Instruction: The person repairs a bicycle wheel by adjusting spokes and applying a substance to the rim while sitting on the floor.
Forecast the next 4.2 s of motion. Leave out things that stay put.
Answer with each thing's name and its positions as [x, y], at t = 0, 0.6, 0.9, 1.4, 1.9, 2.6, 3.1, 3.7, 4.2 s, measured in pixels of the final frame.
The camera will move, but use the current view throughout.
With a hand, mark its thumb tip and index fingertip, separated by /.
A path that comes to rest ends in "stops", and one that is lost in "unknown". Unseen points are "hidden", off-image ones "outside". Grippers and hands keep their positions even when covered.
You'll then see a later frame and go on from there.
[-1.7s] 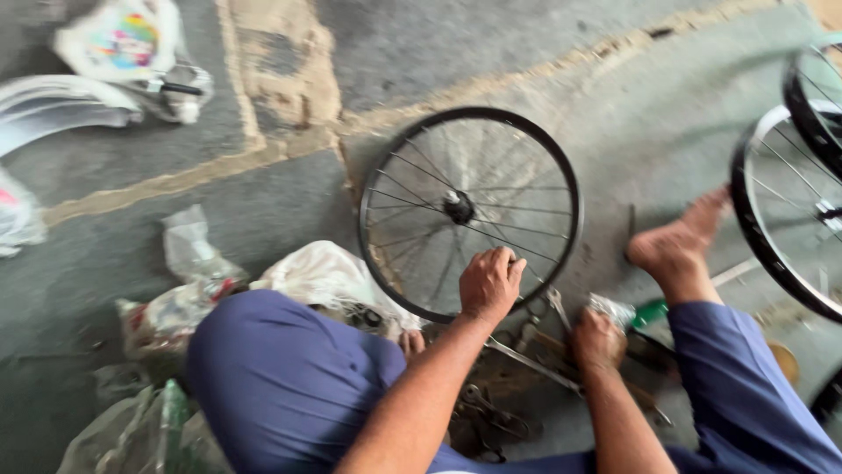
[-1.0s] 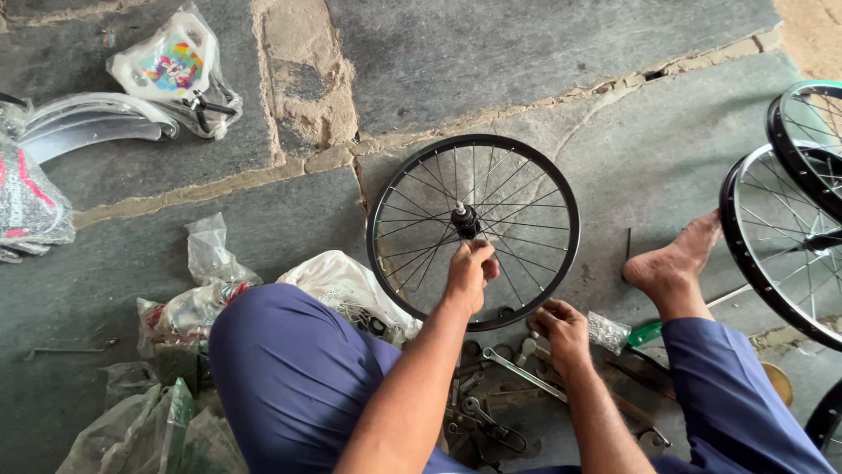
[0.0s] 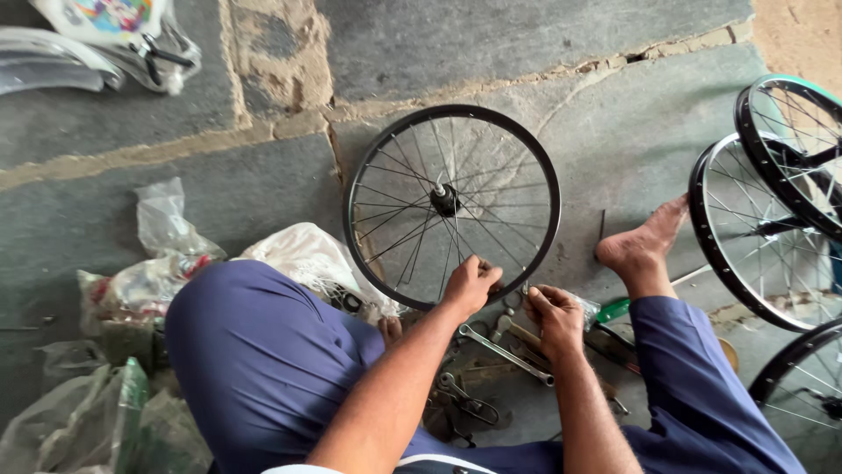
left hand: [500, 269]/[489, 270] [511, 257]/[500, 264] [510, 257]/[499, 265] [509, 258]/[499, 264] [510, 258]/[501, 264] [510, 256]/[499, 263] [512, 271]/[503, 259] [515, 267]/[495, 254] [513, 263]/[489, 247]
right hand: [533, 291]/[532, 288] [521, 285]/[524, 279] [520, 285]/[520, 281] [518, 286]/[519, 281] [521, 285]/[522, 280] [520, 284]/[526, 279] [517, 285]/[522, 279] [520, 288]/[525, 283] [532, 307]/[526, 293]

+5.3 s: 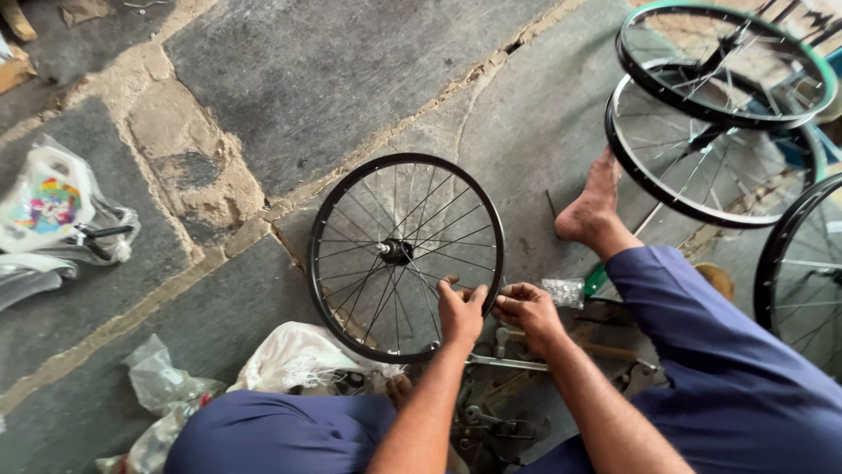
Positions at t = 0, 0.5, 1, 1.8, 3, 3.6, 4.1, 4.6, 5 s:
left hand: [484, 287]/[458, 277] [472, 299]/[459, 285] [473, 298]/[462, 309] [475, 294]/[464, 293] [477, 301]/[465, 289] [480, 300]/[468, 291] [477, 301]/[466, 291] stops
right hand: [500, 297]/[502, 294] [500, 293]/[500, 289] [502, 294]/[502, 287] [490, 314]/[498, 310] [487, 313]/[489, 304] [486, 315]/[490, 305] [489, 318]/[491, 306] [540, 317]/[540, 295] [536, 315]/[532, 302]

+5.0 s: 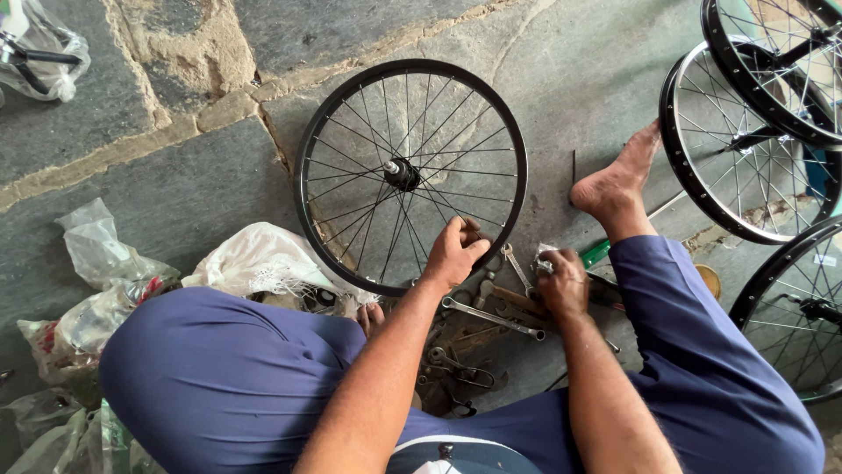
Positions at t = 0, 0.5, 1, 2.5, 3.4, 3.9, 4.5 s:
left hand: [487, 241]/[476, 229] [431, 210]/[409, 202] [430, 196]/[428, 201] [484, 238]/[476, 242] [485, 254]/[488, 244] stops
right hand: [542, 271]/[541, 257] [531, 275]/[531, 274] [508, 252]/[503, 248] [494, 260]/[507, 257] [496, 258]/[504, 251] stops

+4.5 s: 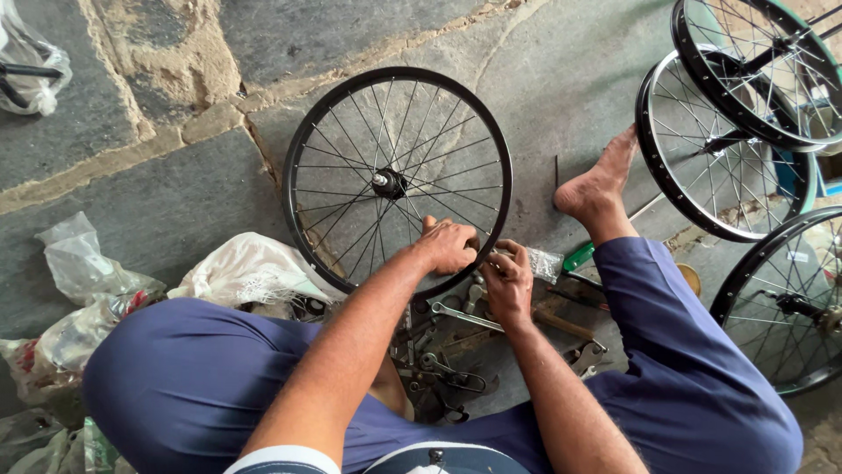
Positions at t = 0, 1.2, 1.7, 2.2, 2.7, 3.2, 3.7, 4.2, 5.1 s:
black spoked bicycle wheel: [396, 184] [398, 186] [399, 184] [399, 182] [398, 183] [411, 182] [415, 180] [399, 184] [396, 181]
left hand: [468, 255]/[469, 255] [468, 256]/[470, 257] [470, 254]/[468, 257] [471, 252]/[468, 257] [471, 249]/[470, 250] [483, 247]/[476, 250] [453, 247]/[446, 254] [470, 244]/[464, 240] [471, 242]/[465, 236]
right hand: [481, 265]/[485, 256] [540, 253]/[545, 243] [523, 278]/[522, 278] [524, 279]/[526, 276] [491, 262]/[489, 259] [490, 259]/[490, 257] [496, 254]/[499, 251] [496, 268]/[495, 258] [483, 262]/[496, 260]

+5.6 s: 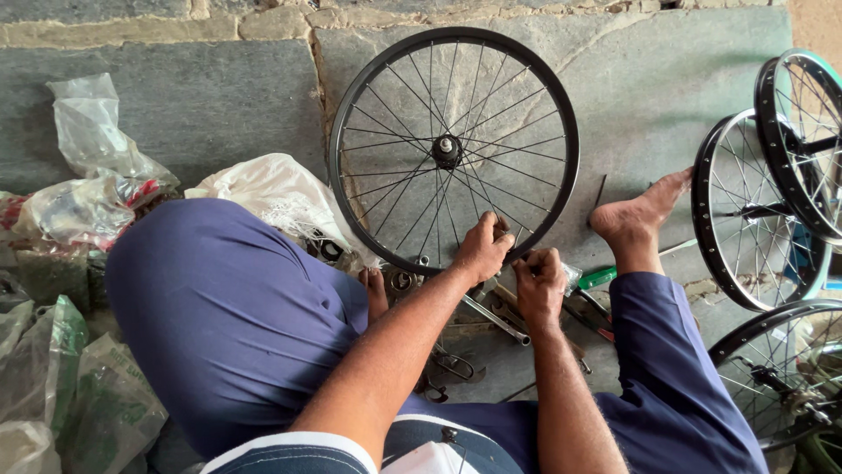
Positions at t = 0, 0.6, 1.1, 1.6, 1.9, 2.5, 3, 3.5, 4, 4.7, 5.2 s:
black spoked bicycle wheel: [453, 151] [454, 151] [453, 152] [453, 152] [454, 151] [454, 152] [449, 155] [449, 156] [476, 132] [481, 121] [509, 79]
left hand: [510, 237]/[504, 229] [513, 236]/[508, 230] [513, 237]/[508, 230] [513, 236]/[507, 229] [517, 240]/[509, 227] [518, 243]/[507, 229] [518, 230]/[501, 218] [531, 210]/[512, 198] [538, 209]/[522, 193] [543, 211]/[518, 206] outside/[492, 46]
right hand: [519, 259]/[534, 264] [524, 256]/[537, 264] [517, 258]/[522, 251] [516, 257]/[522, 251] [519, 255]/[524, 247] [518, 257]/[525, 250] [517, 247]/[527, 240] [756, 192]/[736, 185] [679, 384]/[694, 364] outside outside

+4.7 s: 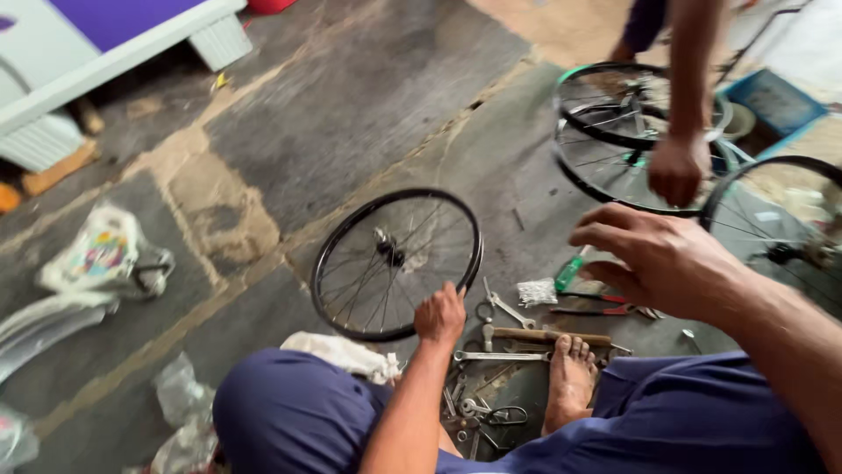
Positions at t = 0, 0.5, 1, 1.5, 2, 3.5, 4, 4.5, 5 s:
black spoked bicycle wheel: [396, 263] [368, 239] [406, 248] [414, 267] [414, 267] [416, 269] [458, 217] [457, 197] [467, 213]
left hand: [463, 286]/[449, 294] [320, 216]/[341, 235] [329, 287]/[357, 285] [370, 241]/[348, 243] [187, 305]/[192, 305] [351, 289]/[346, 285] [436, 183]/[424, 169] [441, 175]/[429, 162] [456, 184]/[441, 166]
right hand: [587, 268]/[576, 241] [560, 318]/[544, 279] [597, 271]/[578, 235] [618, 233]/[623, 195] [596, 300]/[589, 263] [409, 413]/[384, 382] [446, 367]/[443, 361] [451, 352]/[446, 346] [383, 369]/[368, 355]

